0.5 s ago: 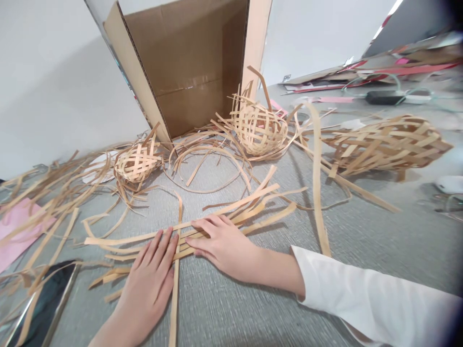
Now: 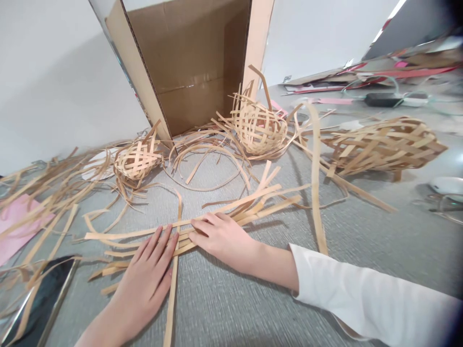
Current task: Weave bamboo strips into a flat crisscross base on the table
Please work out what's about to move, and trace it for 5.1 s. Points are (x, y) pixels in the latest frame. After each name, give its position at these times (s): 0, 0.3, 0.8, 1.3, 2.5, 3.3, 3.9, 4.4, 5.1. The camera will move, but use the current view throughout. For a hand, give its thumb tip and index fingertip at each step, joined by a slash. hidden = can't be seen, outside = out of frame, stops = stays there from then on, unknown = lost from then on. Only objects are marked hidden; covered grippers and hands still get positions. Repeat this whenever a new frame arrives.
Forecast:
bunch of parallel bamboo strips: (184, 238) (184, 239) (184, 242) (182, 244) (177, 247) (176, 246) (175, 246) (187, 241) (195, 235)
left hand: (171, 264)/(180, 235) (171, 262)/(180, 233) (178, 264)/(181, 233) (178, 264)/(178, 232) (175, 264)/(172, 229) (120, 286)/(147, 268) (140, 290)/(167, 258) (180, 252)/(187, 226) (191, 253)/(185, 220)
right hand: (198, 241)/(195, 237) (201, 242)/(192, 236) (195, 264)/(188, 235) (193, 266)/(179, 244) (195, 265)/(177, 246) (195, 265)/(179, 248) unknown

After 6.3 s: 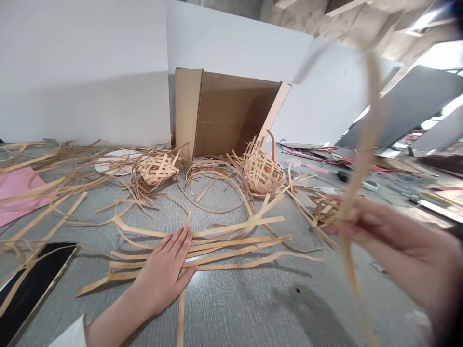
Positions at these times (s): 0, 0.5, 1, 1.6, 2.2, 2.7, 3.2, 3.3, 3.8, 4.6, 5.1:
long wide bamboo strip: (354, 188) (243, 205) (229, 203) (260, 192) (215, 225) (218, 224) (217, 233) (218, 233) (218, 229) (217, 227) (267, 171)
bunch of parallel bamboo strips: (198, 249) (198, 249) (198, 249) (198, 249) (196, 250) (203, 249) (206, 250) stops
left hand: (195, 265)/(195, 232) (196, 265)/(193, 232) (189, 258)/(196, 231) (190, 253)/(193, 228) (191, 254)/(193, 245) (191, 256)/(199, 248) (189, 260)/(203, 242) (190, 260)/(204, 241) (190, 258)/(202, 242) (188, 257)/(203, 244) (188, 259)/(205, 239)
right hand: (331, 223)/(323, 201) (259, 237)/(241, 226) (255, 226)/(233, 199) (285, 219)/(264, 192) (234, 253)/(221, 239) (236, 240)/(221, 230) (230, 236)/(225, 239) (231, 237)/(224, 238) (236, 237)/(223, 233) (235, 234)/(222, 231) (296, 190)/(276, 179)

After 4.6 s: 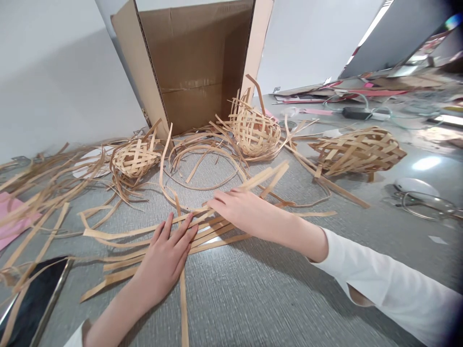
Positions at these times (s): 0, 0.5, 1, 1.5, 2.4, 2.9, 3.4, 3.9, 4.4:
long wide bamboo strip: (207, 206) (239, 126) (250, 180) (219, 199) (213, 225) (222, 224) (228, 217) (228, 214) (228, 213)
right hand: (228, 209)/(214, 209) (280, 142)/(253, 134) (284, 192)/(265, 187) (270, 231)/(243, 224) (252, 244)/(237, 237) (265, 226)/(253, 222) (258, 214)/(247, 210) (259, 208)/(246, 204) (258, 201)/(245, 204)

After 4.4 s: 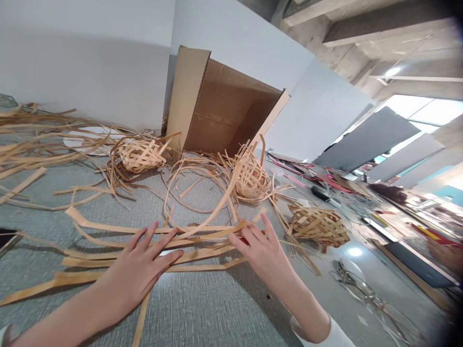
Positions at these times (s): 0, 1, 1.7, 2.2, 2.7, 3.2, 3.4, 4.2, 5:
long wide bamboo strip: (213, 239) (230, 235) (248, 190) (247, 198) (246, 193) (245, 172) (245, 170) (264, 163) (277, 218)
bunch of parallel bamboo strips: (188, 249) (187, 248) (191, 248) (193, 249) (192, 251) (192, 250) (192, 248) (225, 247) (197, 253)
right hand: (245, 238)/(231, 235) (265, 253)/(244, 236) (292, 222)/(283, 214) (267, 227)/(261, 228) (270, 220)/(266, 222) (261, 192)/(259, 191) (260, 186)/(259, 187) (287, 222)/(279, 222) (278, 246)/(276, 246)

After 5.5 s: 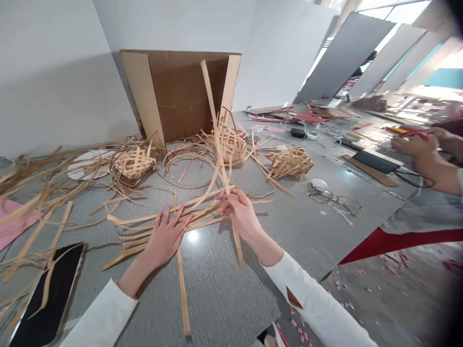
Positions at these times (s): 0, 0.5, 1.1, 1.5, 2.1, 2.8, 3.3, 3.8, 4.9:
long wide bamboo strip: (224, 173) (248, 166) (215, 181) (206, 197) (196, 226) (206, 213) (208, 211) (209, 212) (202, 221)
right hand: (226, 192)/(231, 193) (245, 188)/(247, 185) (223, 198)/(215, 184) (218, 212)/(206, 205) (204, 238)/(196, 230) (233, 218)/(229, 222) (240, 214)/(236, 218) (243, 216)/(235, 220) (241, 245)/(229, 243)

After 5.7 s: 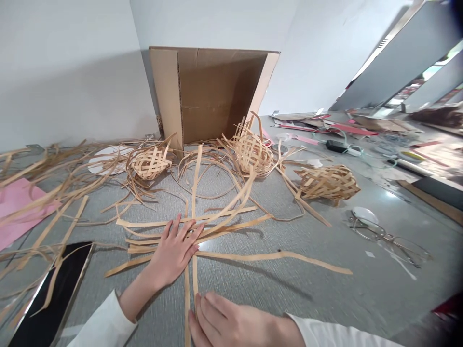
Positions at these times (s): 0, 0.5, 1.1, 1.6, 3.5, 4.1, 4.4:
long wide bamboo strip: (195, 253) (195, 249) (194, 244) stops
thin curved bamboo strip: (285, 219) (285, 219) (285, 219) (285, 219) (336, 170) (226, 194) (234, 207)
left hand: (197, 244)/(204, 224) (197, 246)/(199, 221) (201, 250)/(201, 221) (201, 251)/(201, 220) (197, 245)/(200, 220) (199, 245)/(193, 216) (199, 245)/(195, 216)
right hand: (203, 331)/(192, 316) (204, 270)/(196, 254) (207, 250)/(202, 229) (207, 257)/(209, 233) (367, 224)/(355, 212) (230, 214)/(228, 210) (237, 216)/(231, 201)

